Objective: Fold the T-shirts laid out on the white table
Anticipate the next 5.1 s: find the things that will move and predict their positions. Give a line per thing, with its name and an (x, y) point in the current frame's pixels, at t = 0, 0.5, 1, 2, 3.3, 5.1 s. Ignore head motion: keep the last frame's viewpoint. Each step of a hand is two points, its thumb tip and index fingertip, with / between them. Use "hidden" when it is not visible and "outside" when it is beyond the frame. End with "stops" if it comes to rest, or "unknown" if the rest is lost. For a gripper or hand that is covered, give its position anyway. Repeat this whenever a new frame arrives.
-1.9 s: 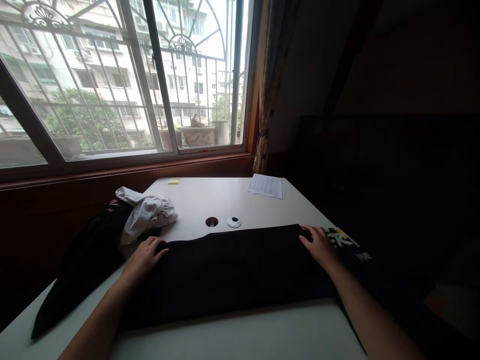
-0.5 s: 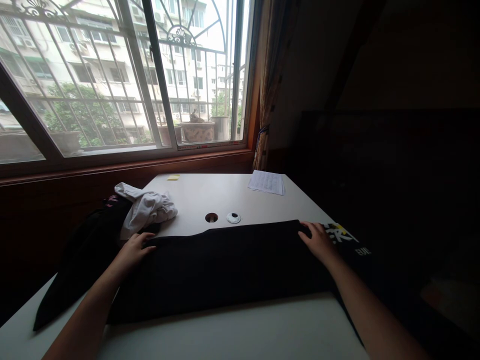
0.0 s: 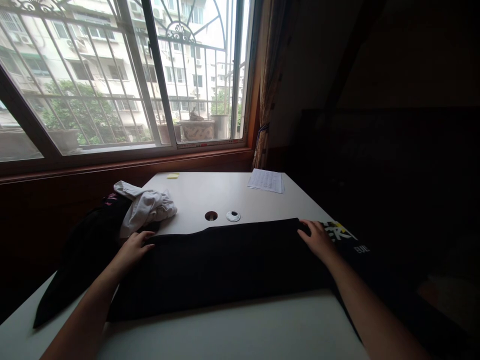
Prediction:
plain black garment: (227, 268) (228, 266) (228, 266) (228, 284) (230, 280) (230, 266)
left hand: (154, 244)/(154, 235) (169, 247)/(175, 237) (177, 250)/(180, 234) (161, 262)/(161, 258) (160, 254)/(160, 253) (171, 252)/(173, 236)
right hand: (301, 230)/(300, 222) (305, 233)/(307, 233) (304, 234)/(312, 237) (314, 237)/(315, 228) (307, 235)/(311, 231) (309, 231)/(313, 235)

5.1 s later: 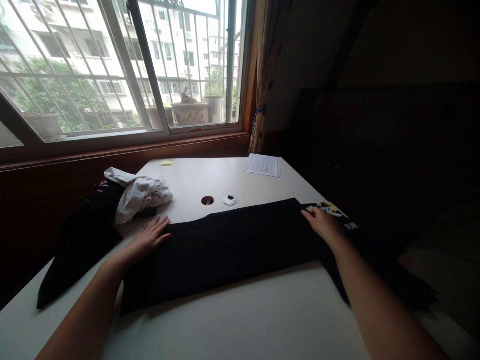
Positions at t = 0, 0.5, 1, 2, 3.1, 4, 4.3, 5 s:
plain black garment: (227, 246) (228, 246) (233, 249) (201, 259) (234, 257) (231, 251) stops
left hand: (169, 236)/(170, 221) (157, 230)/(159, 223) (162, 235)/(163, 233) (163, 237)/(162, 237) (192, 256)/(199, 238) (194, 257)/(201, 227) (193, 256)/(205, 232) (193, 256)/(207, 241)
right hand: (303, 211)/(307, 215) (312, 219)/(317, 221) (316, 208)/(317, 197) (235, 287)/(227, 275) (257, 289)/(245, 284) (262, 274)/(255, 272) (263, 280)/(256, 278) (263, 284)/(257, 276)

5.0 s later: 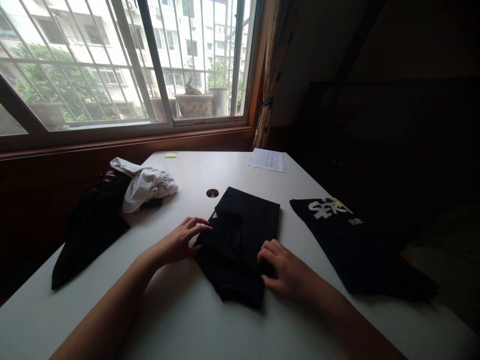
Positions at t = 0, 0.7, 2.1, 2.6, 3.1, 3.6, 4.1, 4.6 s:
plain black garment: (239, 242) (235, 241) (231, 235) (232, 239) (234, 227) stops
left hand: (200, 246)/(214, 231) (209, 238)/(213, 216) (201, 249)/(204, 249) (196, 254)/(201, 254) (205, 244)/(208, 243) (209, 245)/(210, 243) (234, 271)/(241, 265) (242, 283)/(252, 265)
right hand: (268, 274)/(262, 266) (274, 256)/(261, 253) (268, 255)/(255, 249) (267, 253)/(263, 252) (270, 245)/(265, 243) (262, 247)/(259, 229) (265, 246)/(255, 234) (267, 245)/(262, 242)

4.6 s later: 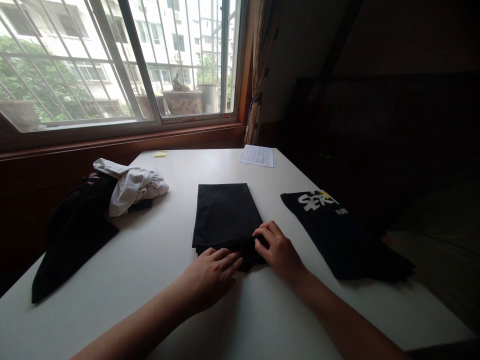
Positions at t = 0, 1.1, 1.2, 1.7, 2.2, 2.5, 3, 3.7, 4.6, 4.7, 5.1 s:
left hand: (235, 279)/(245, 260) (230, 268)/(234, 260) (229, 265)/(230, 255) (238, 276)/(243, 272) (241, 287)/(250, 271) (238, 286)/(248, 272) (233, 274)/(240, 271) (224, 267)/(224, 265) (214, 265)/(211, 273) (214, 266)/(212, 273) (212, 274)/(210, 279)
right hand: (259, 240)/(254, 236) (266, 251)/(262, 250) (266, 249)/(262, 249) (267, 246)/(263, 244) (268, 253)/(266, 251) (271, 254)/(268, 253) (266, 246)/(268, 250) (260, 262)/(261, 255) (269, 265)/(268, 269) (267, 268)/(267, 269) (264, 273)/(266, 276)

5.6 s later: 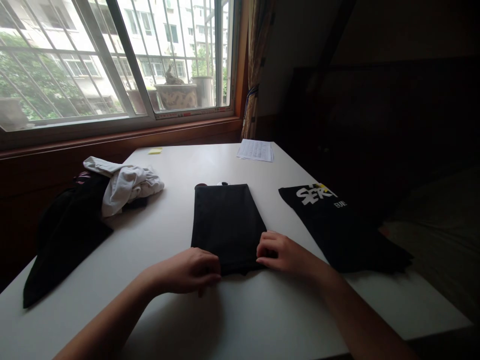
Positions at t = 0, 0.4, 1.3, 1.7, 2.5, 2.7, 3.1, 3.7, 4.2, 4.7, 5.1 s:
plain black garment: (227, 228) (228, 230) (226, 259) (226, 258) (211, 238) (202, 231) (201, 229) (213, 204) (225, 201) (223, 204) (223, 205)
left hand: (220, 279)/(214, 286) (213, 247)/(223, 237) (213, 249)/(222, 239) (211, 245)/(209, 220) (192, 227)/(186, 211) (185, 223)/(176, 209) (186, 221)/(184, 208) (203, 240)/(211, 229) (199, 232)/(204, 224) (201, 235)/(203, 230) (199, 232)/(203, 233)
right hand: (258, 259)/(261, 260) (259, 261)/(260, 263) (258, 244)/(254, 245) (231, 224)/(231, 206) (249, 209)/(244, 202) (241, 227)/(238, 223) (240, 237)/(239, 232) (248, 221)/(249, 219) (234, 235)/(235, 230) (237, 230)/(237, 232) (233, 235)/(230, 231)

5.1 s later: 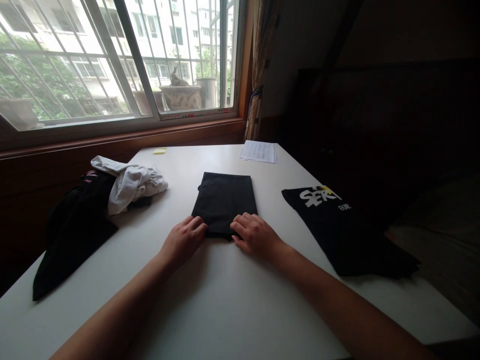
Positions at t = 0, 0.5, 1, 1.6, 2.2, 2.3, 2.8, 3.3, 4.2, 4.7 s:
plain black garment: (226, 205) (225, 204) (225, 206) (224, 207) (225, 209) (225, 210) (225, 211) (228, 218) (220, 232) (216, 233)
left hand: (202, 232)/(206, 233) (202, 233)/(205, 236) (199, 235)/(198, 241) (196, 235)/(195, 244) (200, 239)/(200, 242) (202, 237)/(202, 240) (216, 249)/(223, 228) (210, 236)/(213, 226) (208, 239)/(208, 218) (204, 233)/(205, 219)
right hand: (236, 236)/(233, 231) (240, 233)/(235, 238) (245, 235)/(237, 242) (248, 240)/(243, 241) (247, 244)/(243, 242) (244, 237)/(241, 235) (237, 253)/(241, 244) (237, 243)/(239, 242) (245, 221)/(246, 206) (236, 244)/(233, 237)

